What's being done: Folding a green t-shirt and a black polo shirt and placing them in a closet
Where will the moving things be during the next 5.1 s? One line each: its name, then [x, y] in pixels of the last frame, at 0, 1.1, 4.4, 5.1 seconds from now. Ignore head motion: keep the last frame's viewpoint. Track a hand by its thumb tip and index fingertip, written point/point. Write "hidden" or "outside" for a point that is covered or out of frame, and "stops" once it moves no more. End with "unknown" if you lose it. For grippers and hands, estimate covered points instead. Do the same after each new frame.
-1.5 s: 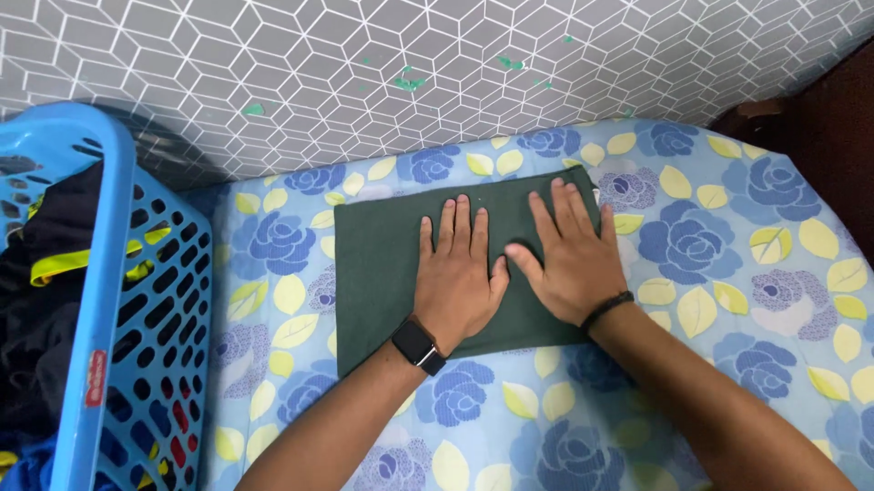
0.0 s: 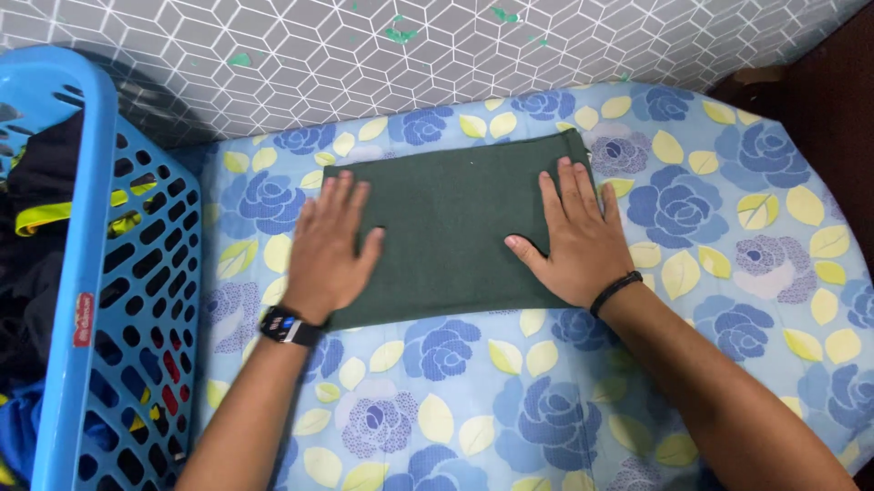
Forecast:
green t-shirt: [457, 229] [463, 234] hidden outside
left hand: [380, 229]/[365, 185] [403, 197]/[393, 204] unknown
right hand: [511, 241]/[545, 177] [538, 147]/[488, 172] outside outside

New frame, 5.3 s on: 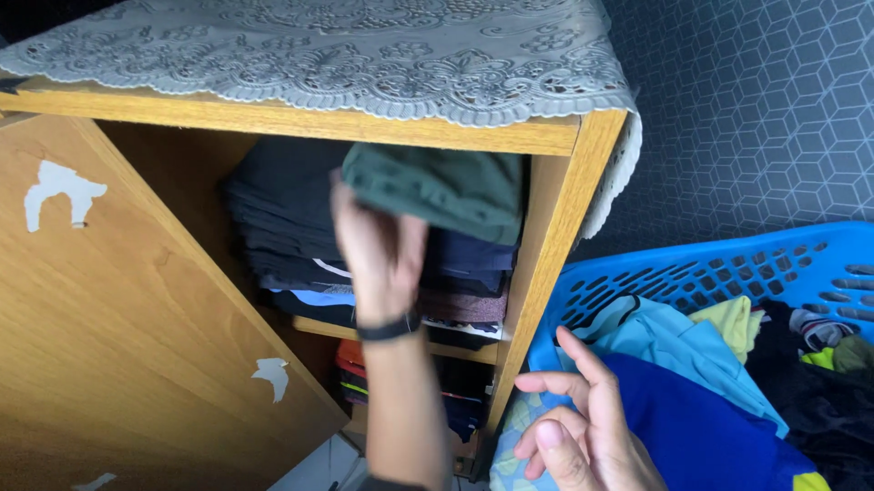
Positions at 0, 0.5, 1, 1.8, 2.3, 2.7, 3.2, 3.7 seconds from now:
green t-shirt: [437, 188] [453, 215] [453, 215] [453, 215] hidden hidden hidden hidden
black polo shirt with striped collar: [776, 338] [776, 338] [776, 338] [776, 338] [776, 338] [745, 331] [724, 341] [864, 316]
black garment with neon yellow trim: [822, 406] [822, 406] [822, 406] [858, 478] outside outside outside outside
left hand: [371, 170]/[367, 145] [421, 191]/[363, 168] [425, 108]/[396, 99] [425, 249]/[444, 220] [873, 325]/[847, 336] [697, 358]/[727, 339] [705, 351]/[691, 328] outside
right hand: [542, 431]/[565, 339] [633, 419]/[620, 378] [626, 450]/[612, 392] outside/[856, 425] outside outside outside outside

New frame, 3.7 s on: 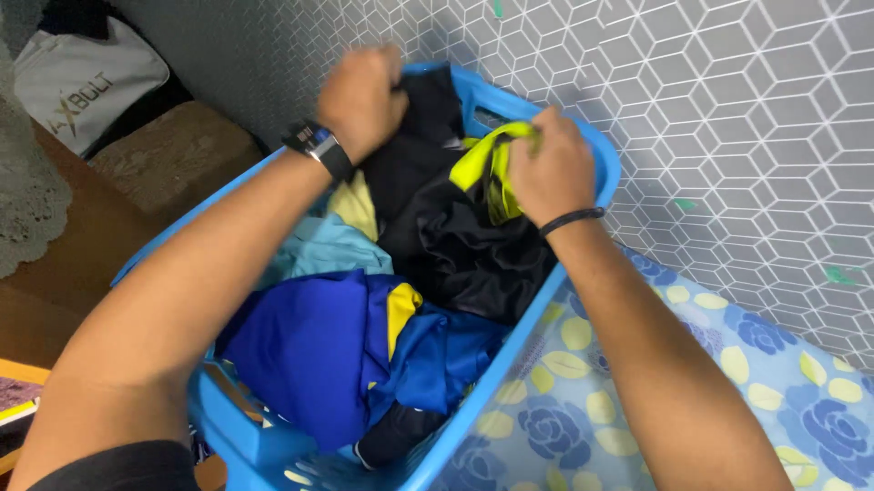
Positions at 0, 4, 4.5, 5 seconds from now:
black polo shirt with striped collar: [412, 143] outside outside outside
black garment with neon yellow trim: [481, 239] [407, 198] stops
left hand: [392, 102]/[388, 86] outside [608, 301]/[593, 299] [611, 278]/[593, 276]
right hand: [527, 139]/[538, 123] outside outside outside

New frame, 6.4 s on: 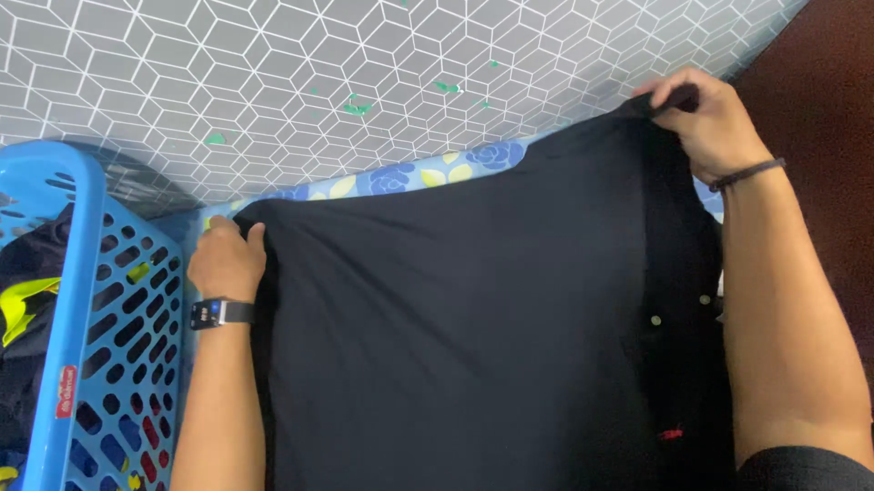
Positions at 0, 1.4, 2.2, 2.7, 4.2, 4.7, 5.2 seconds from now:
black polo shirt with striped collar: [485, 327] [493, 334] [476, 343] [475, 344] [506, 425] [518, 396] [518, 387]
left hand: [260, 225]/[232, 234] [416, 199]/[411, 188] [264, 255]/[236, 267] [229, 260]/[203, 270] [276, 453]/[277, 383] [513, 285]/[497, 273] [448, 293]/[435, 289]
right hand: [656, 121]/[661, 105] [608, 152]/[631, 152] [638, 163]/[676, 160] [662, 149]/[690, 156] [735, 341]/[774, 346] [701, 284]/[712, 266] [737, 288]/[777, 278]

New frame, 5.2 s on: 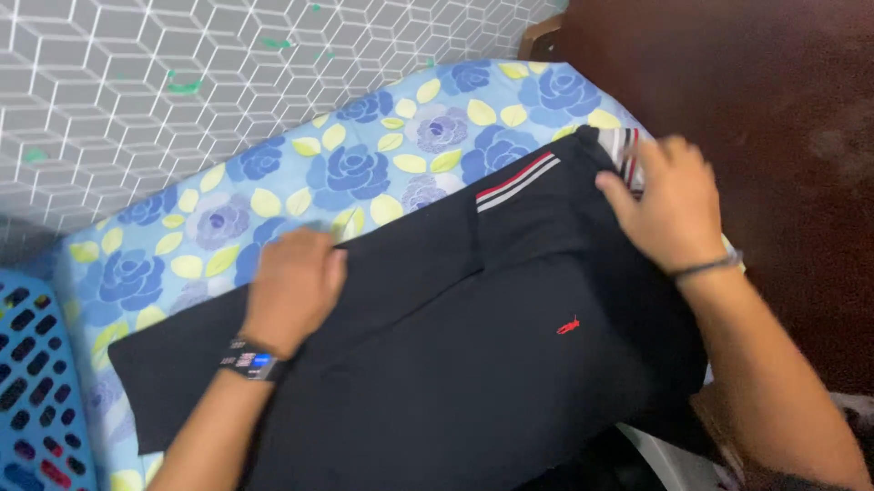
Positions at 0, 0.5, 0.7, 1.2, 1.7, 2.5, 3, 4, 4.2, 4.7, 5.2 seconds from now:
black polo shirt with striped collar: [430, 327] [425, 349] [411, 293] [393, 291] [387, 269] [385, 224] [374, 228] [372, 223] [373, 217] [396, 211] [477, 156]
left hand: [341, 257]/[329, 256] [122, 294]/[121, 336] [106, 239]/[101, 282] [278, 446]/[243, 420] [165, 471]/[165, 454] [343, 232]/[335, 239] [499, 168]/[488, 172] [384, 220]/[396, 175] [168, 317]/[143, 311] [160, 287]/[146, 293] [380, 177]/[389, 137]
right hand: [602, 182]/[633, 163] [571, 124]/[601, 103] [551, 72]/[599, 48] [636, 265]/[692, 276] [714, 257]/[709, 257] [525, 98]/[545, 76] [547, 126]/[543, 92] [496, 180]/[487, 138] [452, 169]/[437, 125] [218, 242]/[228, 231] [526, 67]/[526, 40]

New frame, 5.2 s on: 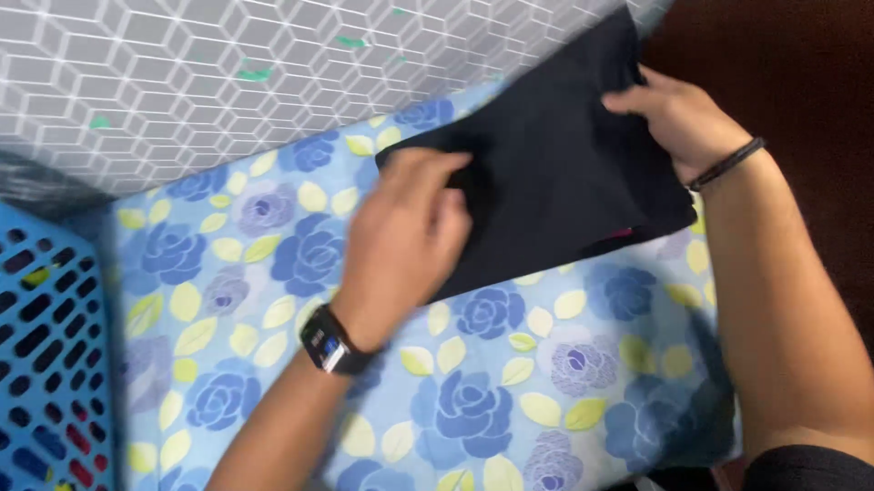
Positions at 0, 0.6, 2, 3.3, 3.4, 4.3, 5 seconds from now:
black polo shirt with striped collar: [539, 184] [511, 190] [370, 251] [440, 230] [442, 228] [354, 237] [348, 230]
left hand: [448, 200]/[464, 161] [401, 188]/[392, 199] [251, 275]/[237, 271] [396, 231]/[349, 185] [399, 235]/[361, 182] [394, 295]/[385, 231] [361, 270]/[381, 265]
right hand: [607, 101]/[608, 70] [624, 141]/[628, 106] [395, 243]/[390, 188] [489, 187]/[531, 156] [488, 197]/[523, 176] [430, 299]/[418, 295] [412, 300]/[402, 298]

